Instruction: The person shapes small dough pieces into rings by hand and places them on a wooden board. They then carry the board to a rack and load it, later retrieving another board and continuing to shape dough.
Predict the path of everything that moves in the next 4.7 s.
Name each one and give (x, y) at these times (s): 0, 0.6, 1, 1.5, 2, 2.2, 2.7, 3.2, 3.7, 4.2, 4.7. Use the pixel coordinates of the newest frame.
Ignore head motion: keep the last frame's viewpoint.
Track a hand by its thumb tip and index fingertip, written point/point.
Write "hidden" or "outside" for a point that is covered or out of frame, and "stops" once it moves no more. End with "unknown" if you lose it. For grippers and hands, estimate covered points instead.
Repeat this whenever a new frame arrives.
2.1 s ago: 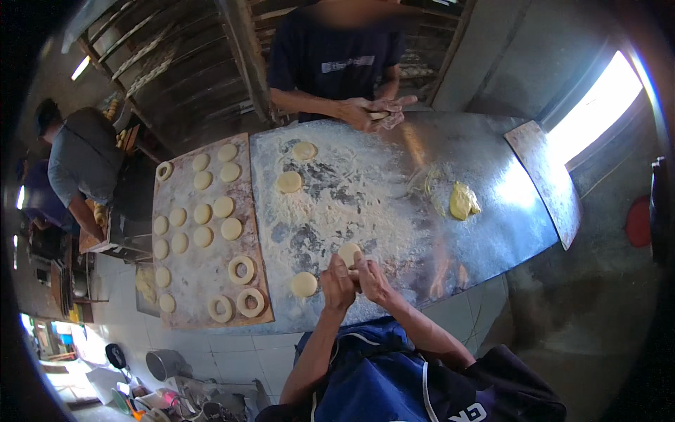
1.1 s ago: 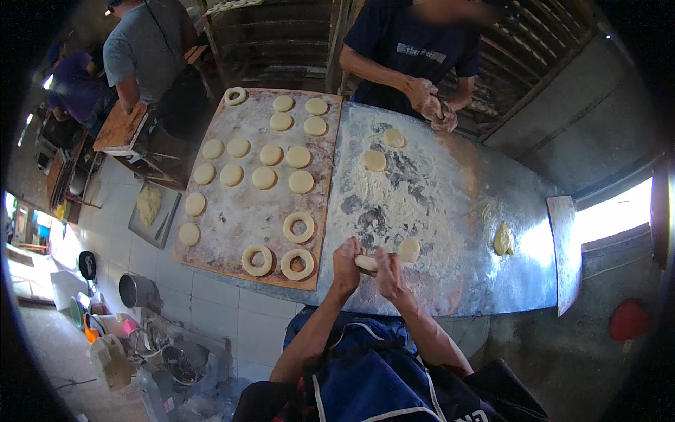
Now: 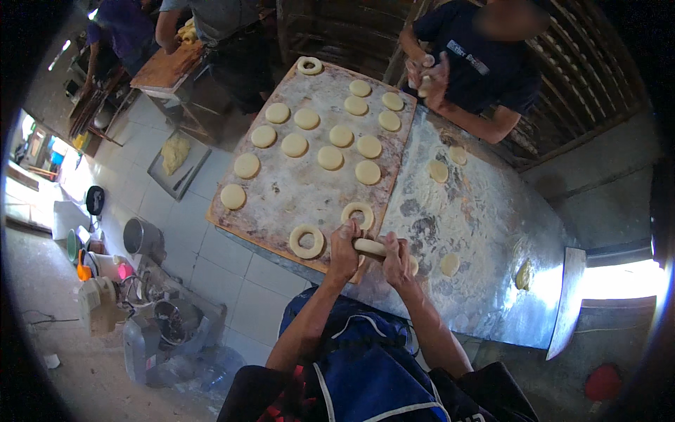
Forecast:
dough piece shaped into a ring: (370, 247) (318, 204) stops
dough piece shaped into a ring: (410, 265) (408, 266) (406, 267) (434, 265) (464, 293) (464, 285) (456, 300) (438, 293) (402, 276) (297, 259) (272, 227)
left hand: (345, 222)/(354, 237) (303, 197)/(296, 192) (324, 201)/(315, 194) (430, 267)/(423, 260) (451, 292)/(448, 268) (453, 280)/(450, 267) (441, 276)/(442, 284) (416, 271)/(421, 283) (374, 249)/(386, 264) (272, 241)/(288, 249) (265, 222)/(258, 220)
right hand: (387, 237)/(380, 240) (379, 241)/(396, 220) (411, 269)/(417, 260) (428, 269)/(442, 255) (472, 280)/(461, 265) (473, 271)/(455, 277) (459, 288)/(446, 296) (450, 283)/(433, 294) (416, 265)/(407, 276) (302, 264)/(304, 256) (279, 192)/(285, 168)

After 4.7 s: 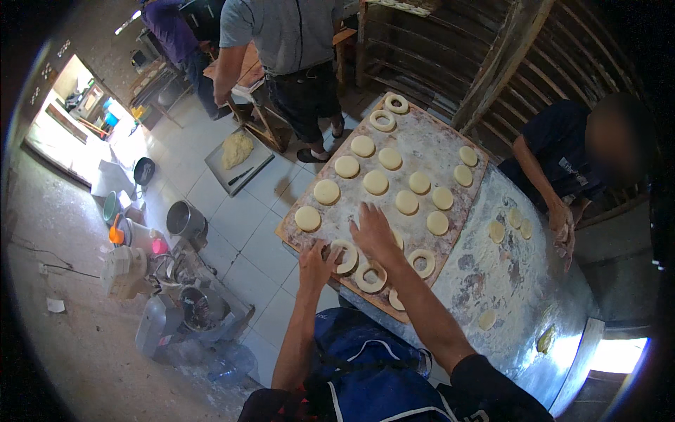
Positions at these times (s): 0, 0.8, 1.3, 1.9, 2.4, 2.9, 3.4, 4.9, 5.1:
dough piece shaped into a ring: (307, 218) (335, 231) (475, 315) (473, 308) stops
dough piece shaped into a ring: (326, 191) (451, 272) (501, 308) (510, 333) (501, 330) (466, 319) (425, 295) (356, 224) (355, 223)
left hand: (334, 249)/(326, 245) (338, 237)/(330, 222) (480, 323)/(489, 308) (507, 333)/(506, 327) (495, 313)/(493, 307) (462, 299)/(457, 308) (418, 272)/(416, 282) (352, 218)/(346, 210) (350, 217)/(344, 209)
right hand: (353, 224)/(363, 203) (446, 277)/(455, 270) (502, 312)/(510, 310) (501, 339)/(515, 318) (519, 320)/(499, 323) (481, 307)/(467, 309) (436, 294)/(430, 284) (375, 248)/(387, 223) (373, 252)/(382, 229)

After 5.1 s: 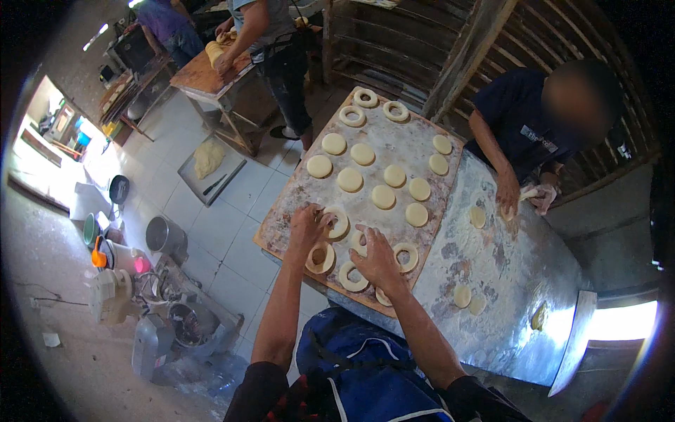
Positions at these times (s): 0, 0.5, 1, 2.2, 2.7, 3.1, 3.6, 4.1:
dough piece shaped into a ring: (462, 295) (462, 295) (462, 295) (462, 295) (462, 295) (462, 295) (459, 295) (476, 309)
dough piece shaped into a ring: (333, 223) (345, 230) (373, 243) (334, 217) stops
left hand: (327, 217)/(321, 210) (328, 222)/(327, 216) (357, 229)/(361, 242) (314, 199)/(309, 197) (312, 246)/(299, 238) (309, 252)/(300, 250) (389, 278)/(386, 264) (474, 310)/(472, 301)
right hand: (354, 251)/(361, 227) (357, 232)/(349, 230) (383, 236)/(372, 248) (353, 225)/(370, 206) (410, 277)/(414, 259) (476, 307)/(484, 298) (461, 297)/(467, 287) (474, 316)/(484, 307)

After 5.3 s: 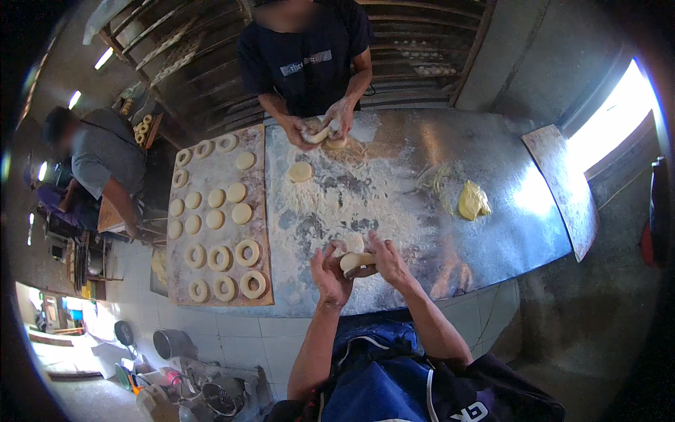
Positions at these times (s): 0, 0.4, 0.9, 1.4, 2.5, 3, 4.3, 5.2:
dough piece shaped into a ring: (356, 263) (337, 258) (324, 268) (288, 278) (198, 292) (178, 287) stops
left hand: (324, 250)/(342, 249) (322, 245)/(328, 252) (303, 251)/(314, 261) (268, 265)/(280, 271) (183, 289)/(195, 292) (167, 291)/(168, 292) (359, 257)/(354, 253) (344, 244)/(349, 251)
right hand: (371, 234)/(364, 260) (344, 240)/(343, 259) (320, 253)/(327, 264) (283, 268)/(298, 279) (193, 291)/(200, 293) (185, 282)/(182, 256) (366, 259)/(370, 236) (366, 236)/(364, 252)

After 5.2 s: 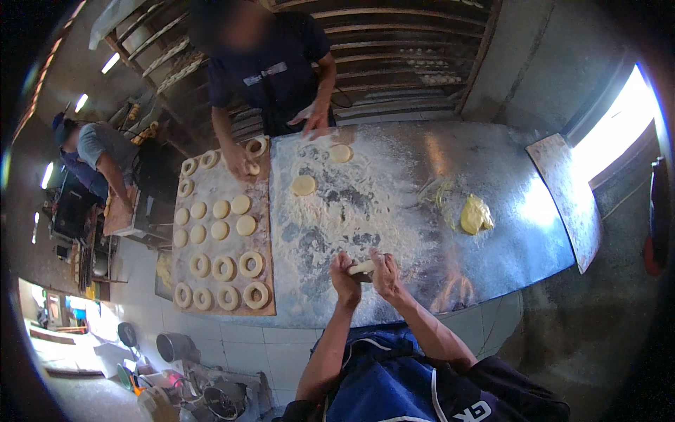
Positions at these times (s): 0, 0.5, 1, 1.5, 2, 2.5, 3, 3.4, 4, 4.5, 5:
dough piece shaped into a ring: (362, 268) (338, 276) (290, 276) (246, 272) (172, 266) (186, 266) stops
dough piece shaped into a ring: (246, 225) (246, 225) (246, 225) (246, 225) (246, 225) (246, 225) (245, 238) (340, 230) (356, 243) (361, 253) (356, 255)
dough piece shaped into a ring: (219, 230) (219, 230) (219, 230) (219, 230) (219, 230) (219, 230) (224, 230) (305, 248) (319, 245) stops
left hand: (345, 258)/(351, 266) (318, 259)/(329, 270) (275, 261)/(281, 270) (224, 265)/(232, 274) (170, 269)/(175, 272) (183, 265)/(179, 263) (228, 232)/(218, 227) (303, 248)/(293, 234) (350, 245)/(353, 242) (355, 250)/(348, 240) (338, 251)/(335, 242)
right hand: (367, 251)/(365, 267) (341, 271)/(346, 272) (292, 275)/(301, 278) (253, 275)/(251, 270) (178, 271)/(180, 258) (248, 229)/(253, 209) (250, 237)/(252, 222) (346, 228)/(352, 214) (361, 251)/(369, 239) (362, 262)/(369, 235) (364, 235)/(353, 252)

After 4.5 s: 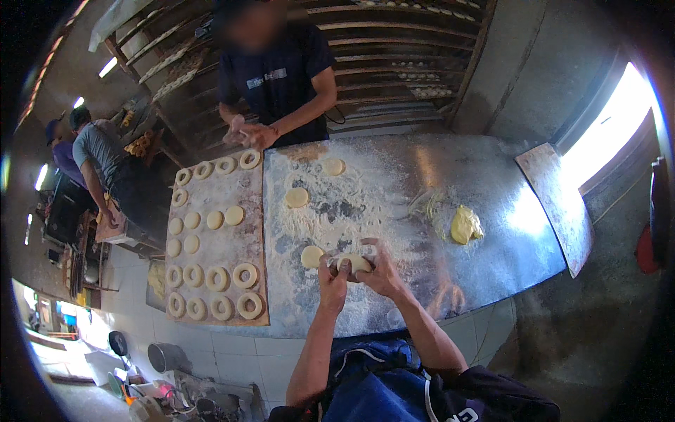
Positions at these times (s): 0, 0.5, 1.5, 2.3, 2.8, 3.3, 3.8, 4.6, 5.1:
dough piece shaped into a ring: (353, 264) (349, 266) (294, 271) (242, 235) (246, 241) stops
dough piece shaped into a ring: (312, 256) (312, 256) (312, 256) (312, 256) (318, 257) (302, 260) (329, 277) (378, 286) (356, 292)
left hand: (348, 261)/(340, 251) (331, 262)/(327, 253) (278, 258)/(284, 269) (224, 237)/(231, 243) (243, 237)/(235, 233) (301, 263)/(304, 259) (327, 272)/(326, 264) (365, 272)/(370, 280) (330, 276)/(345, 288)
right hand: (355, 273)/(361, 246) (357, 246)/(346, 263) (295, 260)/(301, 270) (243, 249)/(254, 233) (328, 262)/(336, 246) (312, 266)/(318, 256) (333, 284)/(333, 258) (391, 262)/(378, 286) (362, 277)/(359, 294)

